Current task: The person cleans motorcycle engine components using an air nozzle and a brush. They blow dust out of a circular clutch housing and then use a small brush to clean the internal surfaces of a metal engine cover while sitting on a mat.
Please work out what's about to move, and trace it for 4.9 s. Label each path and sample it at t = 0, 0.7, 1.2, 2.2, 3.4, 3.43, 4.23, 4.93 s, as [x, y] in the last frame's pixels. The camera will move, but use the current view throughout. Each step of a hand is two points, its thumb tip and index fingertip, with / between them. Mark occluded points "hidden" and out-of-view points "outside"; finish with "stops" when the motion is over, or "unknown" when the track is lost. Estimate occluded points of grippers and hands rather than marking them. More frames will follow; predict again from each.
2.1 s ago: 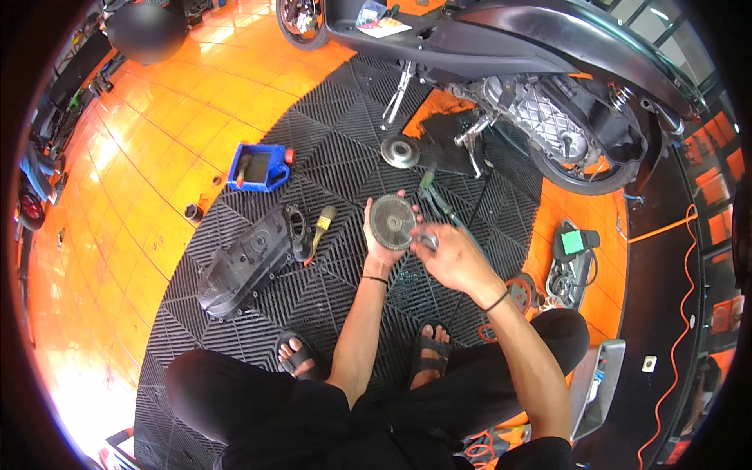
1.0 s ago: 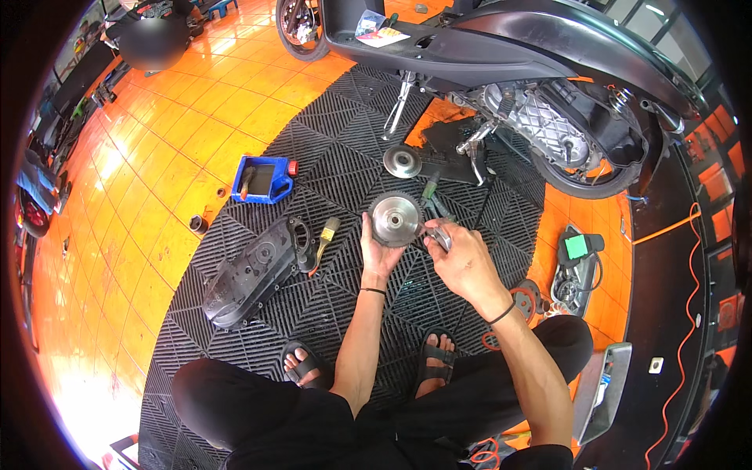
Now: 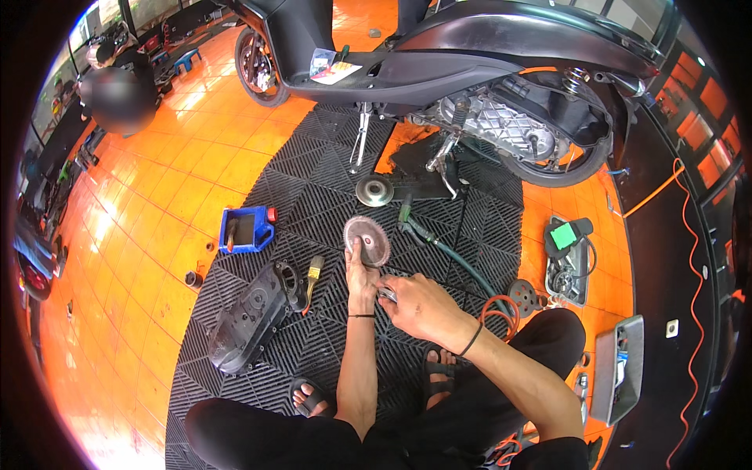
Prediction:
round silver clutch housing: [368, 241] [373, 249] [340, 272] [523, 291] [515, 296] stops
metal pulley disc with hub: [374, 189] [374, 189] [374, 189] [374, 189] [372, 220] [373, 224] [350, 257] [354, 258]
metal air blow gun: [387, 294] [411, 253] hidden hidden [411, 258] [412, 260] [365, 283] [380, 255]
left hand: [352, 241]/[359, 237] [334, 246]/[371, 228] [322, 253]/[346, 241] [510, 296]/[509, 293] [341, 204]/[372, 202] [338, 210]/[374, 204] [318, 248]/[351, 232] [330, 242]/[358, 230]
right hand: [386, 300]/[385, 284] [401, 259]/[403, 245] [360, 287]/[362, 277] [426, 271]/[441, 205] [404, 265]/[405, 237] [405, 266]/[405, 241] [356, 289]/[358, 276] [369, 256]/[373, 246]

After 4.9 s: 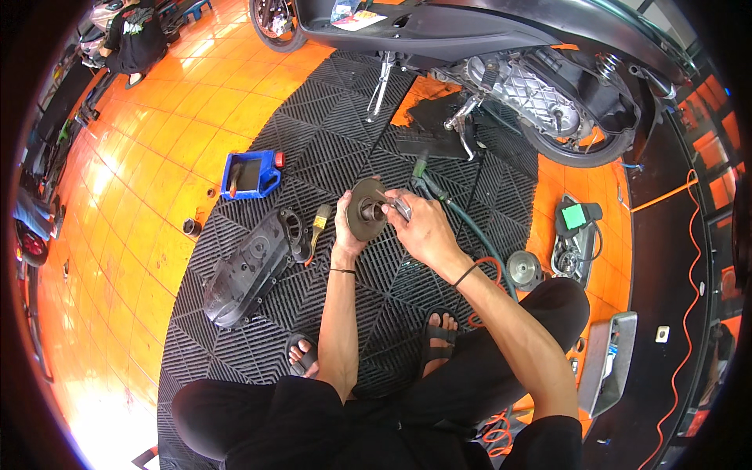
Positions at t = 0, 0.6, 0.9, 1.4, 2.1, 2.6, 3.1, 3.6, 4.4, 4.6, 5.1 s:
metal pulley disc with hub: [368, 209] [361, 204] [352, 204] [361, 204] [382, 198] [371, 217] [386, 215] [367, 209] [399, 214] stops
metal air blow gun: [399, 208] [386, 231] [390, 234] [394, 232] [396, 233] [393, 240] [411, 213] [413, 224] [430, 220] stops
left hand: [345, 190]/[375, 180] [337, 185]/[366, 175] [319, 192]/[353, 178] [329, 192]/[361, 183] [362, 192]/[374, 195] [362, 207]/[368, 206] [381, 206]/[385, 207] [356, 190]/[354, 184] [383, 195]/[384, 198] stops
right hand: [388, 208]/[392, 198] [373, 239]/[374, 228] [381, 240]/[383, 227] [386, 241]/[388, 227] [390, 239]/[395, 228] [385, 245]/[387, 234] [402, 216]/[406, 203] [401, 229]/[405, 221] [422, 224]/[424, 213] [419, 223]/[421, 214] [414, 222]/[416, 213]

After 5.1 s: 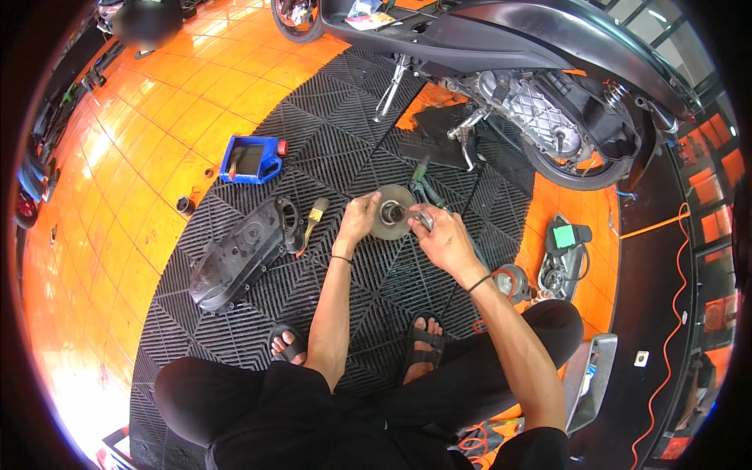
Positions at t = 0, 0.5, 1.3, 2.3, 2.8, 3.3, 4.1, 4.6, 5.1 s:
metal pulley disc with hub: [392, 213] [393, 213] [397, 211] [403, 210] [373, 217] [377, 216] [387, 229] stops
metal air blow gun: [424, 220] [426, 221] [431, 223] [442, 211] [380, 241] [382, 230] [399, 217] [407, 211] [427, 223]
left hand: [380, 192]/[378, 193] [385, 195]/[381, 194] [387, 191]/[385, 191] [386, 193]/[388, 190] [368, 214]/[366, 216] [373, 220]/[368, 218] [386, 199]/[393, 186] [418, 220]/[412, 229] [434, 238]/[421, 246]
right hand: [411, 223]/[414, 214] [415, 225]/[417, 218] [420, 226]/[423, 215] [431, 210]/[435, 201] [369, 251]/[367, 236] [375, 234]/[376, 217] [417, 163]/[451, 141] [370, 207]/[429, 141] [469, 245]/[462, 229]

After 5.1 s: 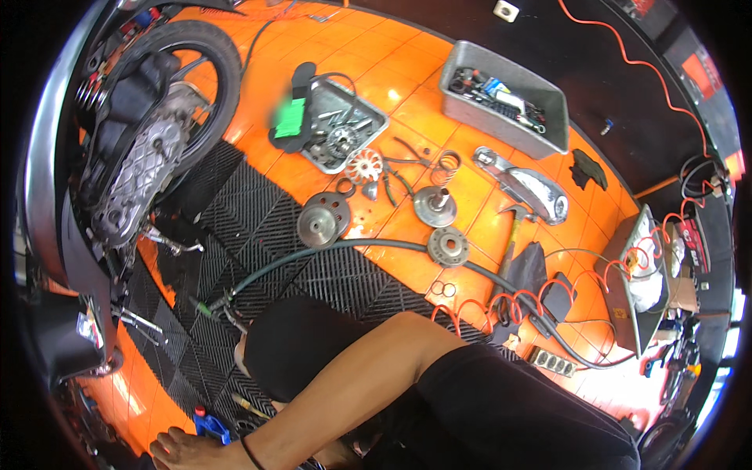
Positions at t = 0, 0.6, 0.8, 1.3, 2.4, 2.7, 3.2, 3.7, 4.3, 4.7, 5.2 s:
metal pulley disc with hub: [247, 360] [247, 360] [247, 360] [247, 360] [247, 360] [247, 360] [247, 360] [252, 362] [244, 359] [205, 379] [199, 380]
metal air blow gun: [240, 325] [261, 311] [262, 302] [255, 341] [252, 323] [252, 313] [260, 302] [306, 297] [278, 358] [207, 380] [210, 402]
left hand: [253, 320]/[264, 327] [267, 309]/[271, 308] [269, 303]/[269, 298] [266, 339]/[275, 340] [259, 322]/[269, 322] [264, 314]/[266, 307] [296, 323]/[287, 312] [271, 363]/[230, 370] [247, 351]/[223, 354] [207, 403]/[191, 372] [198, 405]/[177, 366]
right hand: outside outside/[223, 454] [265, 456]/[218, 442] [321, 137]/[324, 137] [298, 127]/[301, 131] [306, 147]/[316, 138] [258, 317]/[250, 297] [296, 308]/[283, 275] [277, 366]/[262, 356] [214, 394]/[208, 382] [219, 416]/[212, 403]

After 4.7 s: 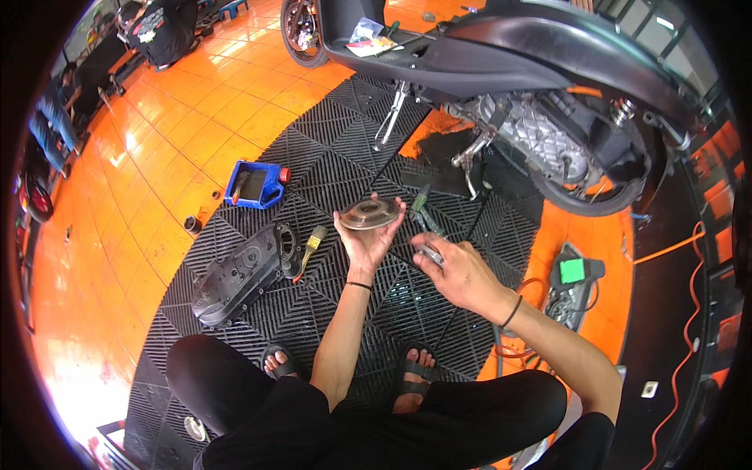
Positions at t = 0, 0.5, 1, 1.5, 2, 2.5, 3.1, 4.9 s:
metal pulley disc with hub: [370, 214] [396, 222] [396, 236] [390, 235] [376, 221] [379, 221] [369, 217] [375, 215]
metal air blow gun: [431, 254] [418, 262] [408, 246] [414, 248] [418, 257] [420, 254] [414, 248] [415, 256]
left hand: [335, 209]/[375, 195] [360, 213]/[401, 190] [360, 233]/[402, 196] [357, 233]/[398, 194] [338, 217]/[385, 194] [346, 214]/[401, 200] [330, 212]/[389, 193] [331, 211]/[389, 186]
right hand: [417, 262]/[417, 248] [399, 272]/[400, 255] [389, 253]/[390, 236] [395, 256]/[394, 239] [401, 263]/[405, 248] [408, 259]/[412, 243] [401, 251]/[403, 232] [396, 265]/[394, 244]

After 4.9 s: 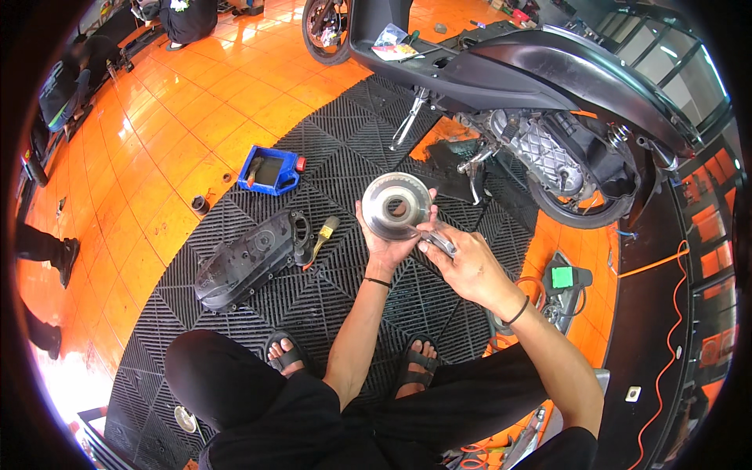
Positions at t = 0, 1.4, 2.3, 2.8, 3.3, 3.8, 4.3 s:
metal pulley disc with hub: [396, 207] [418, 217] [419, 213] [420, 210] [433, 220] [432, 222] [417, 208]
metal air blow gun: [441, 242] [461, 240] [454, 242] [464, 229] [472, 228] [474, 234] [477, 223]
left hand: [354, 199]/[412, 181] [436, 240]/[402, 180] [440, 238]/[406, 178] [442, 235]/[406, 175] [449, 246]/[427, 186] [444, 247]/[432, 193] [422, 220]/[415, 184]
right hand: [424, 249]/[421, 231] [450, 246]/[453, 237] [442, 246]/[442, 233] [449, 234]/[449, 219] [459, 230]/[462, 221] [461, 236]/[464, 227] [463, 230]/[465, 219]

